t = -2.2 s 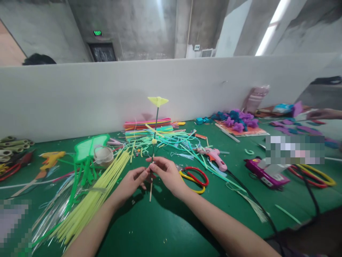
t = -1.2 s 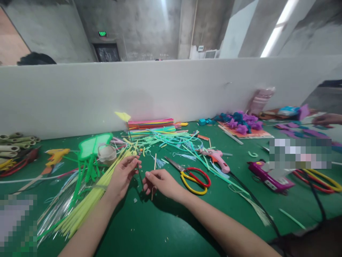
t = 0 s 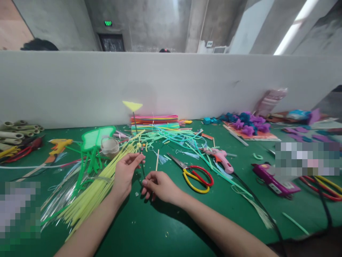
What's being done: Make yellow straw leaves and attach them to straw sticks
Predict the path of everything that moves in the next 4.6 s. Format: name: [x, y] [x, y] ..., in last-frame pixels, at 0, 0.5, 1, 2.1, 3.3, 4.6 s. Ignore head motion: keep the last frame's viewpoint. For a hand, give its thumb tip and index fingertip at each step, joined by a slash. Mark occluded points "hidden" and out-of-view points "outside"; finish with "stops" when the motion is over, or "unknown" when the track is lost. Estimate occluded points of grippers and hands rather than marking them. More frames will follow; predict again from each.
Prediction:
dark stick with yellow leaf, crosspieces and thin strings: [138, 140] [137, 140] [134, 142] [134, 134] [135, 133] [167, 154]
left hand: [144, 155]/[141, 155] [144, 155]/[143, 157] [142, 153]/[140, 157] [143, 155]/[141, 153] [145, 156]/[143, 155] [159, 181]/[155, 177]
right hand: [140, 180]/[145, 185] [143, 179]/[146, 186] [145, 177]/[148, 184] [147, 173]/[146, 178] [145, 174]/[145, 180] [176, 144]/[179, 140]

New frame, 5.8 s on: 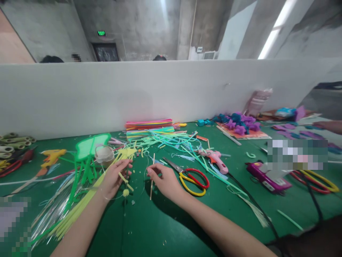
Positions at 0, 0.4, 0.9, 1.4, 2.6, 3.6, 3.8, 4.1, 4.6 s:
dark stick with yellow leaf, crosspieces and thin strings: [126, 177] [148, 197] [153, 204] [153, 209] [147, 190] [160, 202] [160, 200] stops
left hand: [130, 161]/[132, 160] [148, 172]/[150, 177] [133, 164]/[134, 164] [105, 152]/[114, 160] [142, 163]/[141, 173] [147, 175]/[144, 181] [127, 156]/[127, 156] [146, 176]/[147, 174] [145, 176]/[148, 176]
right hand: [149, 169]/[147, 172] [160, 158]/[159, 158] [161, 162]/[159, 166] [154, 165]/[152, 165] [185, 141]/[178, 149] [152, 173]/[153, 175] [153, 173]/[155, 174] [154, 176]/[154, 175] unknown

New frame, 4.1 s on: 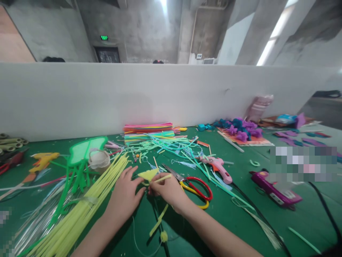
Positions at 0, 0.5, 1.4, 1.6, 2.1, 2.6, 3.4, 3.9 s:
dark stick with yellow leaf, crosspieces and thin strings: [158, 214] [157, 213] [152, 210] [151, 212] [153, 222] [154, 230] stops
left hand: [142, 186]/[144, 182] [142, 185]/[145, 186] [143, 190]/[146, 189] [146, 187]/[143, 192] [147, 183]/[145, 188] [149, 187]/[146, 188] [149, 188]/[150, 189] [151, 189]/[148, 187]

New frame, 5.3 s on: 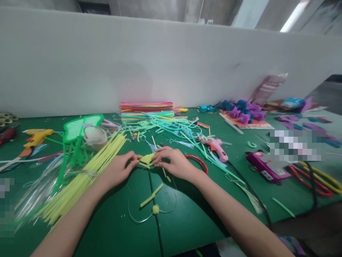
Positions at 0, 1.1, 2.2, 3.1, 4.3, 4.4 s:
dark stick with yellow leaf, crosspieces and thin strings: [152, 193] [155, 190] [157, 198] [156, 203] stops
left hand: [139, 161]/[136, 165] [147, 167]/[146, 167] [148, 171]/[144, 173] [151, 175]/[149, 167] [152, 175]/[149, 174] [152, 173]/[149, 173]
right hand: [156, 164]/[154, 166] [151, 169]/[153, 164] [153, 169]/[154, 170] [152, 172]/[152, 171] [155, 159]/[151, 158] [155, 158]/[151, 158]

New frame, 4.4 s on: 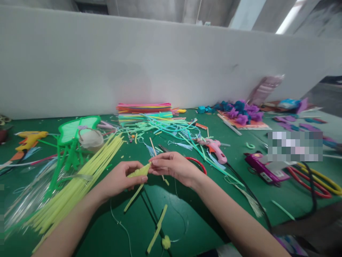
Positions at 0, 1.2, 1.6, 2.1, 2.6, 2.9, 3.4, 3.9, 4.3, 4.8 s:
left hand: [149, 178]/[147, 177] [150, 173]/[146, 178] [148, 173]/[146, 177] [149, 174]/[147, 180] [149, 177]/[149, 178] [150, 177]/[149, 178] [149, 177]/[145, 173] [148, 174]/[145, 174] [146, 185]/[146, 175] [148, 188]/[147, 178]
right hand: [152, 162]/[149, 162] [147, 167]/[146, 166] [149, 168]/[144, 170] [147, 163]/[149, 171] [147, 166]/[150, 172] [148, 170]/[150, 173] [147, 169]/[150, 175] [148, 166]/[151, 172] [149, 167]/[152, 174] [148, 171]/[152, 176]

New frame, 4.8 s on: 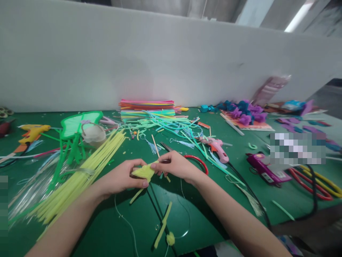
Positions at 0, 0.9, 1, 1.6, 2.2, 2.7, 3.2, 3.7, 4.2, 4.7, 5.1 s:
dark stick with yellow leaf, crosspieces and thin strings: [158, 208] [158, 206] [157, 205] [156, 201] [156, 201] [155, 200] [149, 203] [145, 207] stops
left hand: [151, 184]/[149, 174] [141, 176]/[144, 166] [140, 172]/[141, 163] [141, 166]/[141, 163] [142, 166]/[141, 163] [138, 164]/[139, 160] [135, 161]/[132, 169] [136, 158]/[134, 168] [137, 156]/[134, 165] [136, 161]/[136, 164] [132, 155]/[134, 160]
right hand: [151, 167]/[154, 172] [154, 164]/[158, 170] [155, 163]/[158, 169] [152, 173]/[145, 161] [152, 173]/[145, 162] [145, 173]/[141, 163] [141, 170]/[139, 163] [139, 172]/[141, 169] stops

